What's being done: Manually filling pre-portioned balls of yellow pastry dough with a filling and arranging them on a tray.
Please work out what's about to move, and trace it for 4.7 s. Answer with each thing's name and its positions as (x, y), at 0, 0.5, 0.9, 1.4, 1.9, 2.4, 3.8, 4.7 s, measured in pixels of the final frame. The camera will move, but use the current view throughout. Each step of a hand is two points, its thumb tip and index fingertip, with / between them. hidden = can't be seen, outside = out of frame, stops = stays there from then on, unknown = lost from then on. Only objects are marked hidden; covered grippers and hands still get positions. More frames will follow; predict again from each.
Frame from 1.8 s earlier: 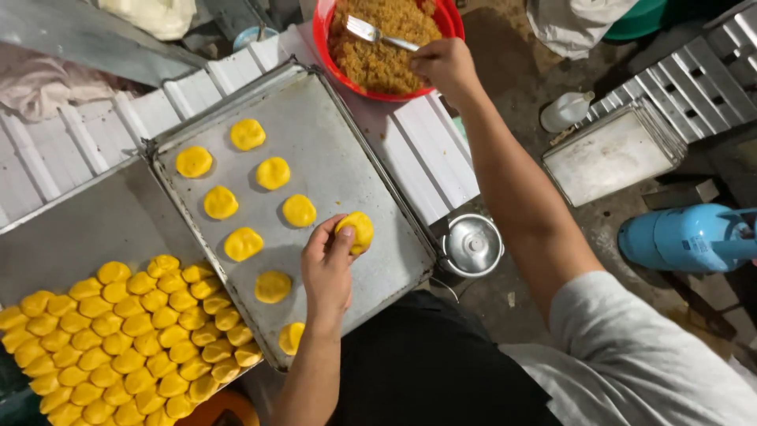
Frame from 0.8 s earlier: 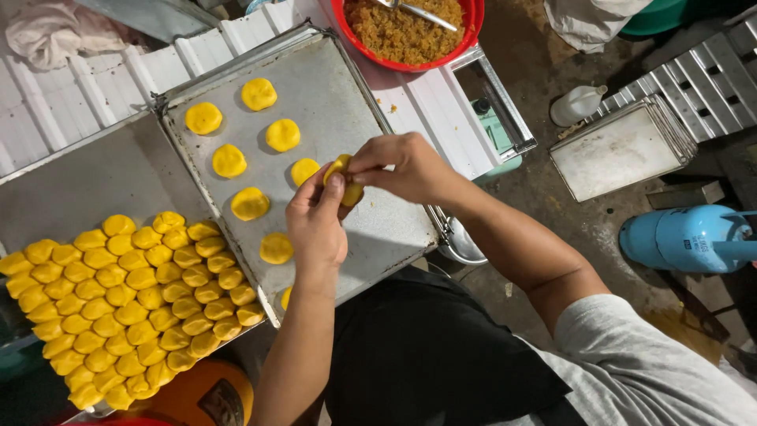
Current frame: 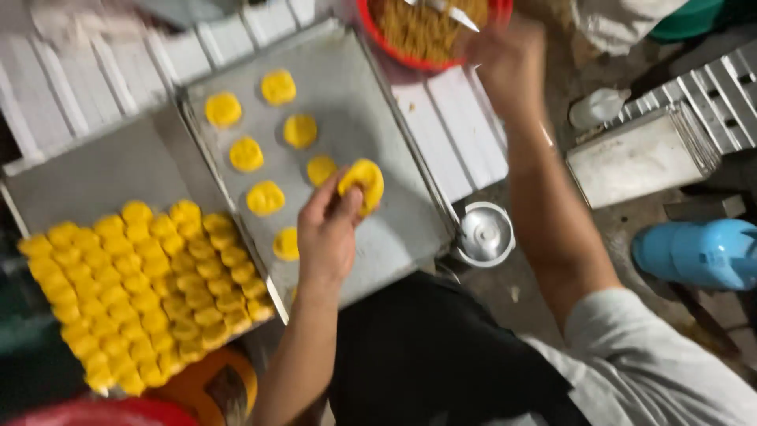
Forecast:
yellow dough ball: (362, 186) (350, 181) (349, 186) (350, 191) (353, 197) (350, 197) (359, 200) (375, 187)
left hand: (354, 188)/(348, 166) (348, 192)/(343, 166) (349, 197)/(342, 170) (346, 201)/(338, 177) (353, 204)/(344, 183) (347, 202)/(342, 182) (342, 198)/(345, 179) (358, 191)/(363, 171)
right hand: (472, 55)/(465, 44) (361, 190)/(356, 179) (360, 189)/(355, 183) (366, 192)/(364, 190) (364, 193)/(364, 190) (365, 198)/(368, 195) (372, 189)/(377, 190) (505, 96)/(499, 96)

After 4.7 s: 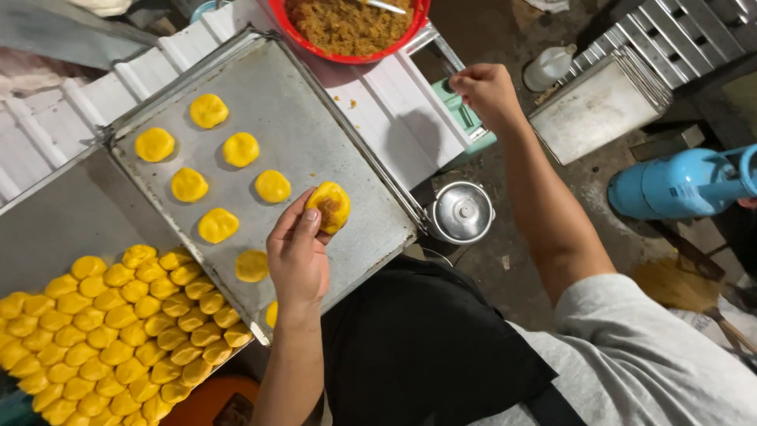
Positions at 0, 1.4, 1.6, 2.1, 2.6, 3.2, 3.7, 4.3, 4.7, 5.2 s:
yellow dough ball: (329, 207) (326, 256) (329, 242) (333, 229) (325, 237) (321, 239) (311, 234) (299, 224) (312, 230) (312, 230)
yellow dough ball: (88, 267) (88, 267) (88, 267) (88, 267) (88, 267) (88, 267) (88, 267) (88, 267) (153, 248) (260, 216)
left hand: (311, 215)/(315, 192) (324, 262)/(318, 245) (329, 257)/(325, 232) (322, 237)/(324, 225) (349, 261)/(337, 241) (333, 252)/(320, 232) (304, 233)/(300, 228) (122, 268)/(110, 261) (113, 245)/(108, 244) (262, 218)/(265, 224)
right hand: (454, 86)/(449, 87) (331, 267)/(324, 248) (332, 241)/(330, 238) (339, 227)/(337, 223) (367, 195)/(359, 186) (354, 216)/(348, 208) (313, 234)/(308, 215) (317, 234)/(313, 233) (326, 217)/(310, 212) (281, 229)/(277, 198)

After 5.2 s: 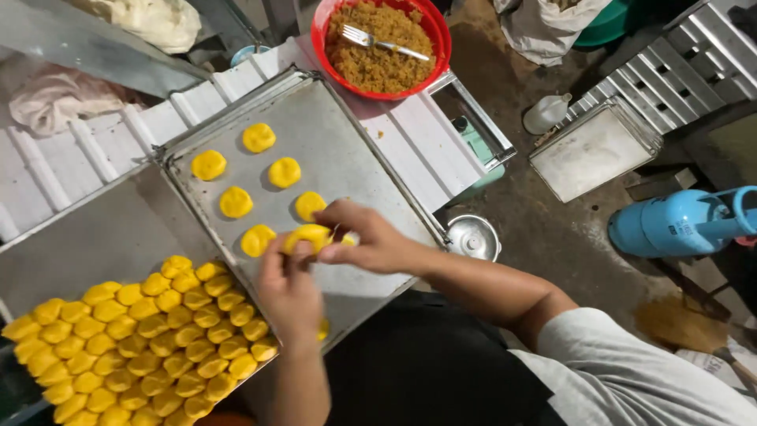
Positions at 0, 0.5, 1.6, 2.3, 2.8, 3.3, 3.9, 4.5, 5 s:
yellow dough ball: (306, 239) (364, 239) (331, 256) (329, 250) (320, 251) (324, 253) (327, 260) (314, 265) (334, 278)
left hand: (302, 243)/(304, 249) (344, 239)/(344, 232) (331, 265)/(328, 250) (317, 256)/(317, 239) (308, 253)/(308, 236) (307, 258)/(307, 237) (311, 268)/(309, 242) (302, 280)/(297, 245) (351, 303)/(317, 253)
right hand: (323, 252)/(318, 223) (357, 248)/(355, 241) (404, 76)/(410, 76) (391, 92)/(388, 85) (327, 253)/(325, 244) (354, 241)/(343, 237) (364, 249)/(342, 237) (359, 254)/(334, 256) (359, 293)/(331, 245)

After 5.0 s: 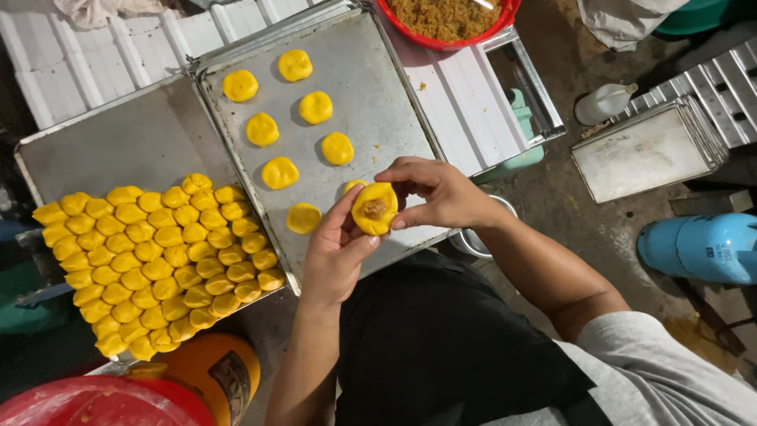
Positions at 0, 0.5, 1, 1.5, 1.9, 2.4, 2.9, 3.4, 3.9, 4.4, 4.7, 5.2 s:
yellow dough ball: (375, 208) (388, 225) (379, 210) (386, 214) (373, 231) (378, 232) (367, 235) stops
yellow dough ball: (196, 183) (196, 183) (196, 183) (196, 183) (196, 183) (196, 183) (196, 183) (231, 167) (266, 150) (362, 148) (359, 160) (357, 172)
left hand: (380, 242)/(357, 186) (381, 237)/(374, 215) (373, 232)/(382, 219) (369, 219)/(376, 195) (391, 255)/(377, 229) (398, 278)/(386, 235) (381, 265)/(368, 235) (196, 178)/(194, 171) (264, 152)/(256, 145) (339, 156)/(343, 154) (363, 186)/(361, 169) (353, 183)/(348, 167)
right hand: (393, 231)/(376, 177) (397, 240)/(393, 212) (391, 223)/(388, 218) (393, 213)/(389, 208) (418, 195)/(416, 186) (406, 209)/(402, 200) (399, 208)/(396, 200) (394, 198)/(390, 191) (345, 164)/(344, 136) (358, 165)/(356, 160) (447, 75)/(424, 61) (451, 28)/(453, 29)

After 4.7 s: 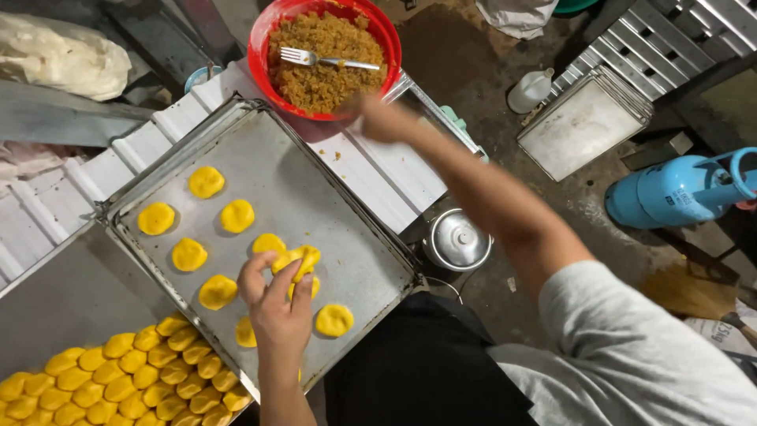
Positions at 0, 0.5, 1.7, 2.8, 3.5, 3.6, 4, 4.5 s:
yellow dough ball: (297, 260) (302, 269) (314, 191) (320, 246) (333, 276) (338, 281) (341, 254) (341, 243)
left hand: (312, 278)/(304, 264) (303, 276)/(293, 261) (293, 189)/(296, 182) (294, 246)/(309, 227) (338, 296)/(319, 262) (338, 295)/(328, 272) (340, 269)/(342, 252) (330, 247)/(329, 230)
right hand: (366, 133)/(340, 127) (360, 83)/(363, 82) (327, 139)/(327, 125) (322, 248)/(317, 219) (347, 294)/(328, 255) (351, 300)/(335, 266) (345, 260)/(346, 257) (347, 239)/(341, 230)

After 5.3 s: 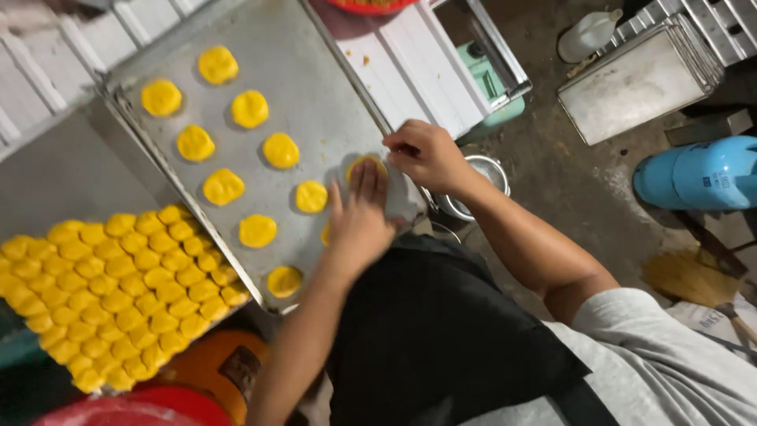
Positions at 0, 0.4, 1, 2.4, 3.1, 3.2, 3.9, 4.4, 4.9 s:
yellow dough ball: (365, 170) (352, 163) (307, 38) (291, 29) stops
yellow dough ball: (119, 225) (119, 225) (119, 225) (242, 178) (311, 158) (311, 157) (323, 160) (306, 158) (343, 100)
left hand: (405, 218)/(382, 172) (225, 234)/(214, 223) (214, 275)/(208, 262) (233, 181)/(229, 178) (306, 164)/(305, 156) (306, 165)/(305, 155) (318, 164)/(321, 156) (303, 163)/(305, 150) (331, 100)/(336, 89)
right hand: (390, 162)/(387, 149) (355, 150)/(349, 141) (313, 29)/(305, 16) (285, 178)/(280, 157) (430, 7)/(413, 6) (429, 3)/(420, 9) (418, 8)/(405, 7) outside outside

